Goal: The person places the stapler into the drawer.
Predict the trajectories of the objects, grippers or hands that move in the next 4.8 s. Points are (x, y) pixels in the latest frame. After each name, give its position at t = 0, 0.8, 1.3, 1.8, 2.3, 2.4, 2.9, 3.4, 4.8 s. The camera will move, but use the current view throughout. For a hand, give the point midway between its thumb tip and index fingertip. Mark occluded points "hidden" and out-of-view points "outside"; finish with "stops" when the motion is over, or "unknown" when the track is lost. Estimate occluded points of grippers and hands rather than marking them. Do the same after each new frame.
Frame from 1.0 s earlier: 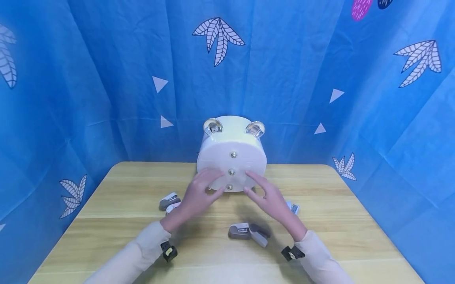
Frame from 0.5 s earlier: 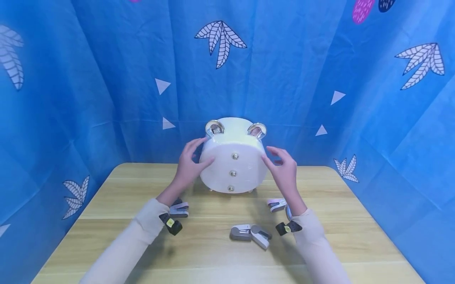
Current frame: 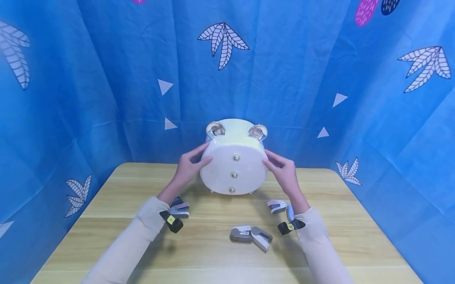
white arched drawer with gold knob: (235, 156) (235, 156) (235, 156) (235, 158) (236, 158) (236, 160) (235, 165) (235, 174) (235, 177)
left hand: (207, 150) (205, 141) (210, 134) stops
right hand: (262, 155) (263, 159) (255, 168) (234, 162) (232, 161) (232, 164) (233, 175) (233, 188) (230, 234)

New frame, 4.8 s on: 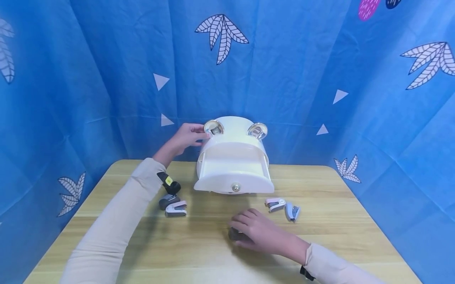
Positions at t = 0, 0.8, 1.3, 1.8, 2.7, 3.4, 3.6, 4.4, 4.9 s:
gray mini stapler: (237, 234) (236, 234) (232, 239) (228, 241) (249, 177) (253, 160) (250, 161) stops
right hand: (228, 235) (234, 236) (229, 241) (225, 243) (249, 178) (251, 159) (248, 160) stops

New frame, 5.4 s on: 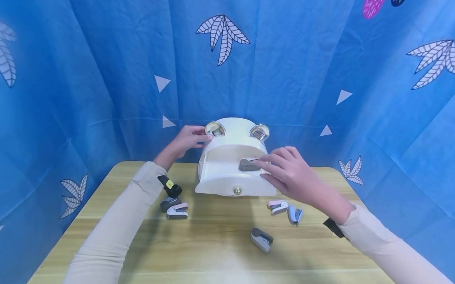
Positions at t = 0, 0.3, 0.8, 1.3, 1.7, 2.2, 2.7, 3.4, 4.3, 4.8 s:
gray and white mini stapler: (262, 240) (262, 240) (262, 240) (262, 236) (261, 236) (261, 237) (261, 240) (257, 229) (242, 164) (238, 154)
right hand: (253, 170) (256, 197) (254, 227) (254, 235) (255, 237) (255, 237) (255, 240) (253, 230) (242, 164) (236, 156)

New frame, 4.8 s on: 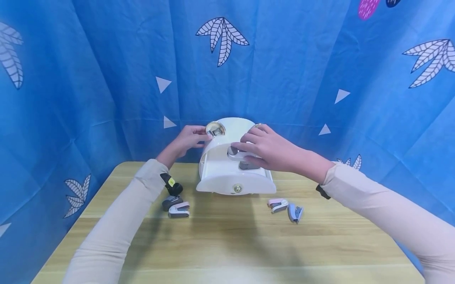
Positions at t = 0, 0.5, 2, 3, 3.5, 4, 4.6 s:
gray and white mini stapler: (237, 151) (228, 153) (217, 161) (218, 154) stops
right hand: (235, 154) (228, 153) (217, 162) (211, 162) (227, 192) (236, 199) (234, 196)

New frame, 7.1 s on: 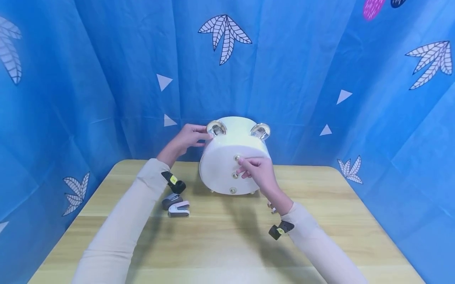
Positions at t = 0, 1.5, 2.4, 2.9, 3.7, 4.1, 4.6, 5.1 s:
white rectangular drawer with gold knob: (235, 174) (236, 174) (235, 177) (237, 180) (236, 189) stops
right hand: (235, 161) (234, 177) (232, 181) (233, 189) (233, 204) (233, 207) (233, 209) (267, 225)

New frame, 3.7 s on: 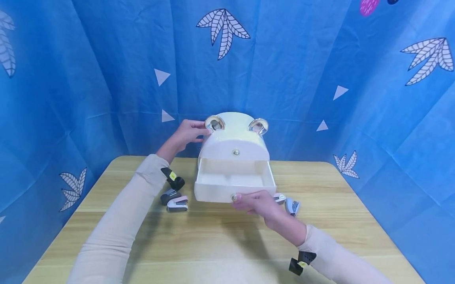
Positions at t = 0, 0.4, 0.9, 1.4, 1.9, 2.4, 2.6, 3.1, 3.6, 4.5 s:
pink and white mini stapler: (279, 199) (279, 199) (279, 199) (279, 199) (279, 199) (279, 196) (279, 195) (278, 194) (283, 184) (273, 155)
right hand: (231, 199) (231, 202) (232, 204) (265, 220) (278, 199) (275, 201) (276, 202) (277, 200) (282, 189) (275, 162)

